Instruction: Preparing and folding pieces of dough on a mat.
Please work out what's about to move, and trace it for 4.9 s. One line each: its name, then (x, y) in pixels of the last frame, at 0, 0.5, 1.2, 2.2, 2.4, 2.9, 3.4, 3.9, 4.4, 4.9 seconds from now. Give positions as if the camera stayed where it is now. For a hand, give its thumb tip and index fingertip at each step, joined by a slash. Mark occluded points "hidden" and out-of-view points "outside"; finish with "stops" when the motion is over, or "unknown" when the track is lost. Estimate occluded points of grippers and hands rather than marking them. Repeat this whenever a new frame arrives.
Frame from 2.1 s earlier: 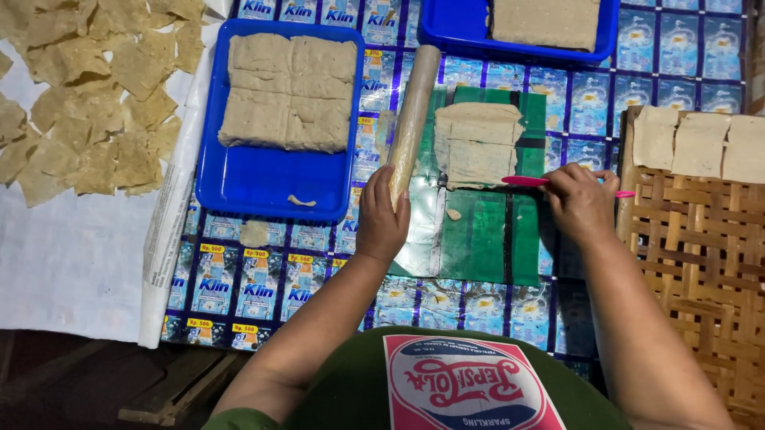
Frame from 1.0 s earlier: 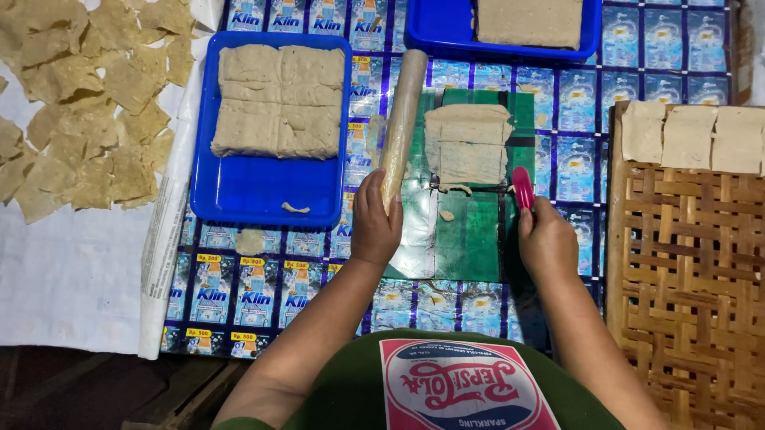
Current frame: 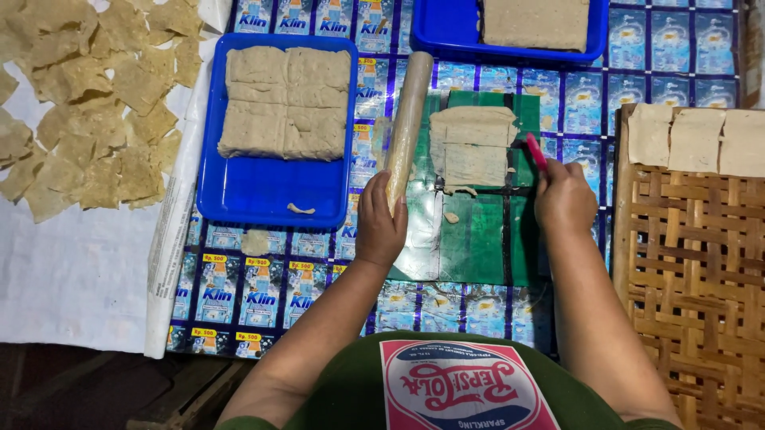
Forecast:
pink plastic spatula: (544, 168) (548, 219) (559, 186) stops
cut square of dough: (476, 165) (476, 165) (484, 158) (493, 202) (536, 226) (661, 275) (685, 177) (676, 200) stops
left hand: (402, 196)/(391, 173) (410, 194)/(415, 176) (491, 160)/(481, 154) (462, 171)/(461, 177) (498, 189)/(506, 208) (542, 293)/(536, 273) (527, 285)/(532, 268) stops
right hand: (542, 181)/(544, 168) (540, 219)/(526, 205) (550, 182)/(536, 173) (537, 196)/(523, 188) (578, 228)/(568, 214) (699, 280)/(674, 257) (698, 202)/(709, 180) (680, 229)/(707, 210) stops

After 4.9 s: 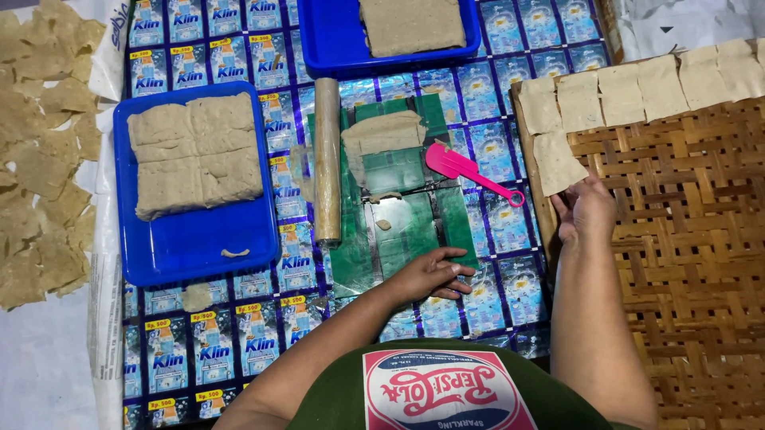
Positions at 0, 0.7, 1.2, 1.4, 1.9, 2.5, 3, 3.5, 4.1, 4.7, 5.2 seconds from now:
pink plastic spatula: (471, 173) (465, 171) (443, 175) (421, 216) (424, 177) (432, 167) (428, 179) (382, 174) (413, 165) (371, 150) (413, 174)
cut square of dough: (558, 162) (539, 171) stops
left hand: (456, 267)/(462, 251) (370, 220)/(377, 210) (336, 224)/(326, 198) (336, 226)/(327, 201) (335, 228)/(327, 204) stops
right hand: (573, 186)/(589, 166) (462, 184)/(464, 167) (444, 185)/(435, 173) (422, 215)/(414, 209) (420, 189)/(417, 180) (428, 176)/(426, 168) (424, 182)/(409, 175) (382, 181)/(367, 169) (414, 168)/(415, 162) (375, 167)/(376, 154) (408, 175)/(407, 178)

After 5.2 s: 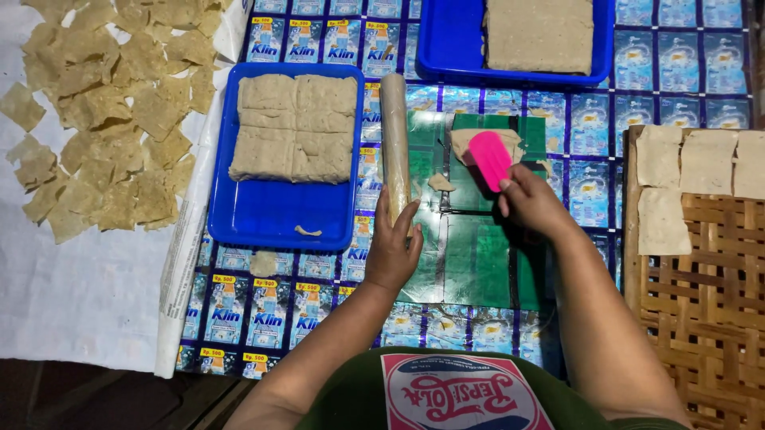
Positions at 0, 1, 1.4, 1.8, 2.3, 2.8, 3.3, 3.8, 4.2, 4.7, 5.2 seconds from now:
wooden rolling pin: (396, 152) (396, 152) (396, 152) (396, 152) (396, 152) (396, 152) (389, 146) (481, 162) (473, 144) (470, 153) (472, 155)
pink plastic spatula: (504, 186) (509, 166) (544, 134) (517, 145) (480, 173) (504, 172) (555, 187) hidden hidden hidden (580, 225)
flattened sheet of dough: (486, 146) (483, 146) (485, 149) (484, 155) (488, 158) (486, 152) (481, 149) (481, 149) (475, 157) (469, 166) (472, 142)
left hand: (417, 224)/(418, 201) (418, 224)/(419, 200) (418, 224)/(420, 200) (417, 223)/(420, 200) (418, 224)/(419, 200) (418, 223)/(419, 199) (399, 194)/(367, 153) (436, 182)/(453, 147) (445, 113)/(434, 124) (438, 110)/(429, 126) (432, 132)/(427, 97)
right hand: (503, 187)/(499, 189) (510, 171)/(513, 167) (544, 138)/(540, 133) (514, 156)/(505, 148) (479, 180)/(467, 155) (507, 188)/(492, 160) (551, 207)/(546, 174) (534, 138)/(542, 139) (511, 114)/(522, 129) (511, 121)/(519, 132) (516, 136)/(523, 106)

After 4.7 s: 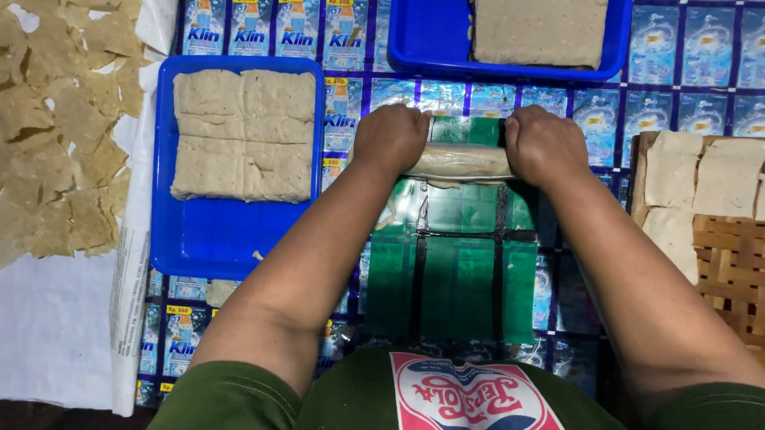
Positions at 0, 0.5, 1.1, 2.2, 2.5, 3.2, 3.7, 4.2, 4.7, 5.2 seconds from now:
wooden rolling pin: (461, 162) (463, 167) (457, 192) (457, 198) (461, 215) (457, 221) (461, 217) (458, 183) (458, 180) (456, 229)
flattened sheet of dough: (460, 177) (464, 151) (460, 171) (463, 170) (467, 178) (462, 183) (467, 186) (459, 200) (460, 202) (462, 189)
left hand: (424, 118)/(416, 133) (418, 142)/(412, 101) (419, 168)/(411, 138) (421, 190)/(416, 156) (419, 220)/(416, 185) (418, 228)/(413, 193) (426, 215)/(415, 178) (430, 159)/(414, 123) (423, 153)/(415, 109) (416, 243)/(417, 209)
right hand: (507, 126)/(517, 136) (513, 146)/(522, 110) (499, 170)/(515, 135) (489, 192)/(520, 153) (491, 223)/(519, 185) (484, 233)/(514, 193) (483, 222)/(520, 180) (491, 162)/(513, 126) (487, 150)/(512, 106) (477, 247)/(504, 206)

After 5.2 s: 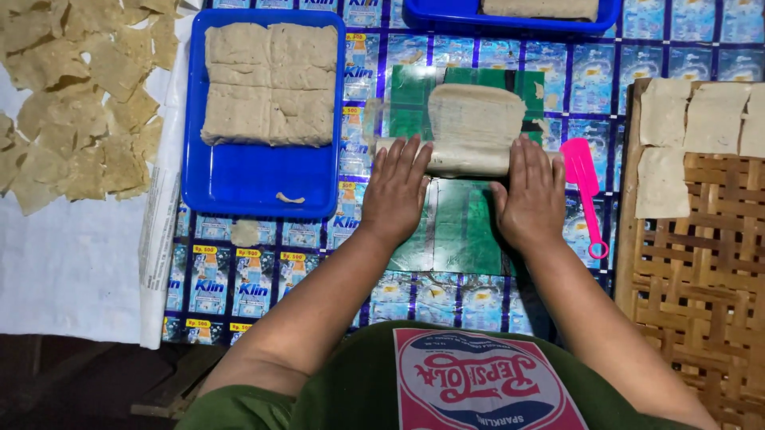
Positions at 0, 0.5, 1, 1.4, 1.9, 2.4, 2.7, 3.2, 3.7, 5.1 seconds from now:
wooden rolling pin: (469, 160) (461, 169) (462, 180) (463, 177) (465, 160) (480, 96) (474, 126) (410, 122) (409, 125) (403, 124)
pink plastic spatula: (586, 193) (586, 193) (586, 193) (586, 193) (586, 193) (586, 193) (591, 189) (598, 188) (521, 214) (473, 191)
flattened sheet of dough: (475, 125) (463, 139) (467, 144) (468, 143) (473, 135) stops
left hand: (429, 178)/(430, 144) (426, 131)/(421, 100) (426, 149)/(421, 113) (432, 143)/(425, 109) (431, 177)/(427, 140) (444, 45)/(421, 9) (447, 136)/(432, 87) (414, 188)/(388, 150) (412, 195)/(400, 161) (407, 198)/(395, 165)
right hand: (488, 182)/(515, 140) (498, 131)/(511, 102) (497, 150)/(509, 117) (497, 148)/(511, 112) (499, 181)/(520, 141) (531, 50)/(556, 10) (576, 180)/(608, 172) (586, 197)/(603, 195) (517, 214)/(526, 217) (472, 189)/(483, 193)

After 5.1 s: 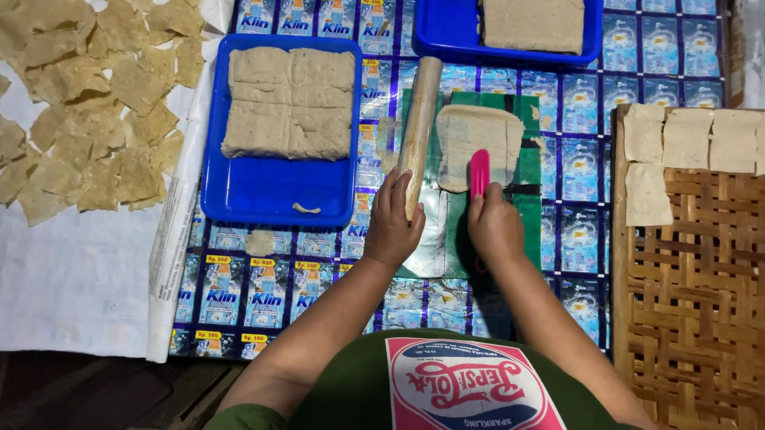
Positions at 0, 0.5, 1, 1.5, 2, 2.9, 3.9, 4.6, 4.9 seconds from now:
pink plastic spatula: (479, 199) (455, 214) (454, 181) (491, 161) (586, 159) (557, 139) (547, 162) (538, 183) (509, 180)
right hand: (478, 198)/(486, 202) (452, 221)/(460, 221) (450, 182)/(459, 184) (493, 163)/(494, 161) (565, 157)/(571, 155) (541, 142)/(546, 145) (533, 165)/(534, 162) (527, 187)/(527, 184) (500, 185)/(499, 182)

